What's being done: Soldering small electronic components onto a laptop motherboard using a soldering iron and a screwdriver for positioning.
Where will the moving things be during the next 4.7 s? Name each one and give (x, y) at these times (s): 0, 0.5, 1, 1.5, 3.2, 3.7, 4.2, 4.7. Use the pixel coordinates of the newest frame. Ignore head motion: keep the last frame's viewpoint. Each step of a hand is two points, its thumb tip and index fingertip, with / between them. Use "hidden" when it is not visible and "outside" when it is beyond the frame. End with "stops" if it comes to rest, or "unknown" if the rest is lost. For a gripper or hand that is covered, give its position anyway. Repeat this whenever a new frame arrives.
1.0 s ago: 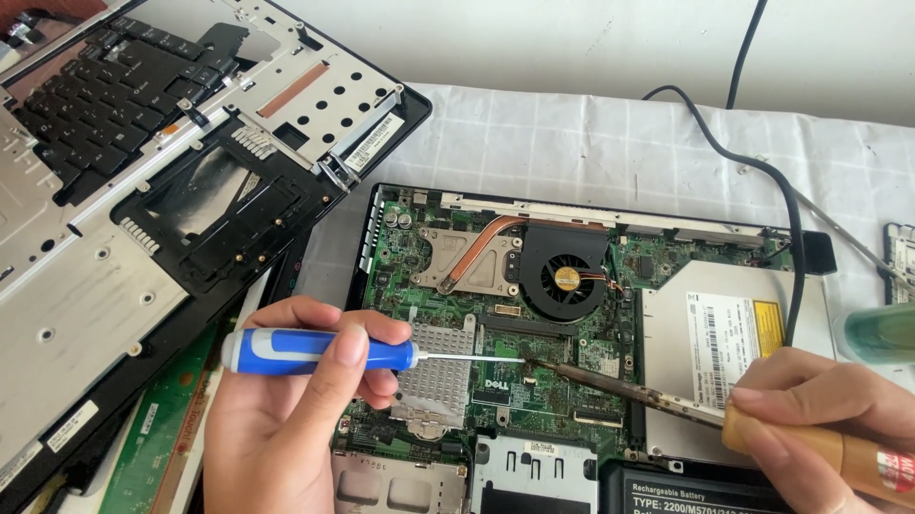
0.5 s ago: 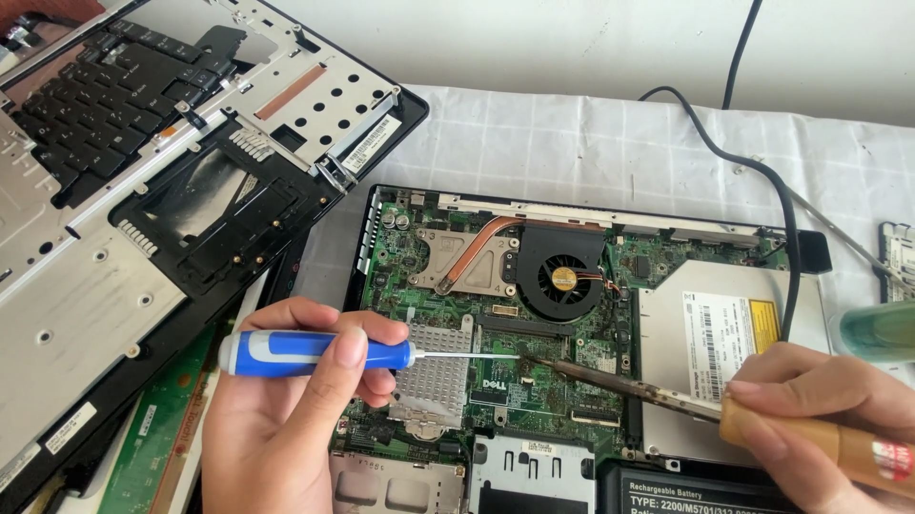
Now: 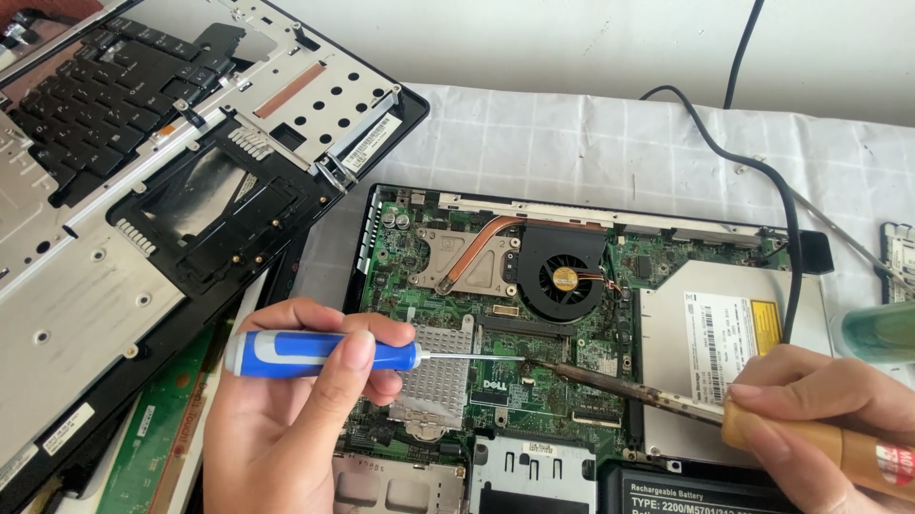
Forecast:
blue and white screwdriver: (379, 356) (370, 357) (368, 356) (367, 351) (368, 348) (375, 347) (364, 337) (367, 347)
wooden-handled soldering iron: (749, 428) (763, 475) (745, 486) (749, 469) (753, 464) (779, 448) (811, 449) outside
left hand: (368, 336)/(351, 326) (362, 334)/(345, 324) (358, 331)/(344, 322) (363, 319)/(349, 312) (348, 320)/(339, 314) (348, 320)/(340, 315) (338, 313)/(334, 311) (341, 322)/(337, 318)
right hand: (749, 425)/(744, 411) (803, 410)/(792, 395) (796, 460)/(784, 442) (727, 466)/(714, 445) (819, 373)/(797, 357) (785, 426)/(763, 411) (776, 408)/(780, 428) (745, 509)/(753, 483)

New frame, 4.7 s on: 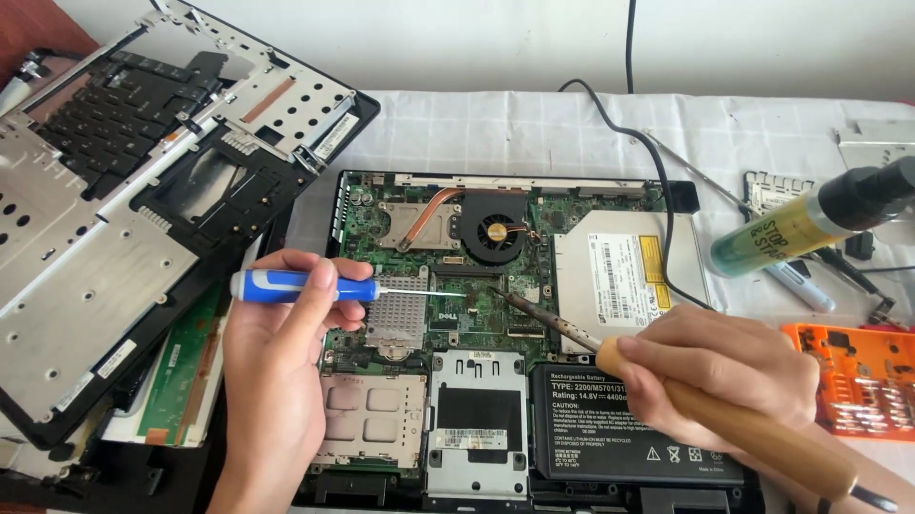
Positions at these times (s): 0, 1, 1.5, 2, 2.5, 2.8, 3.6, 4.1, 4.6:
blue and white screwdriver: (347, 290) (350, 290) (345, 287) (281, 297) (223, 329) (276, 307) (305, 298) stops
wooden-handled soldering iron: (650, 378) (646, 378) (651, 375) (662, 345) (564, 273) (614, 264) (603, 301) (595, 297) (601, 288)
left hand: (326, 269)/(323, 271) (326, 271)/(323, 270) (319, 269)/(318, 268) (263, 295)/(243, 296) (240, 326)/(220, 318) (285, 305)/(258, 293) (288, 302)/(272, 290) (307, 306)/(291, 292) (324, 311)/(306, 298)
right hand: (621, 368)/(626, 351) (622, 359)/(627, 355) (629, 363)/(633, 357) (666, 353)/(662, 322) (549, 269)/(548, 258) (634, 245)/(619, 260) (603, 295)/(598, 287) (589, 296)/(588, 288) (598, 288)/(597, 280)

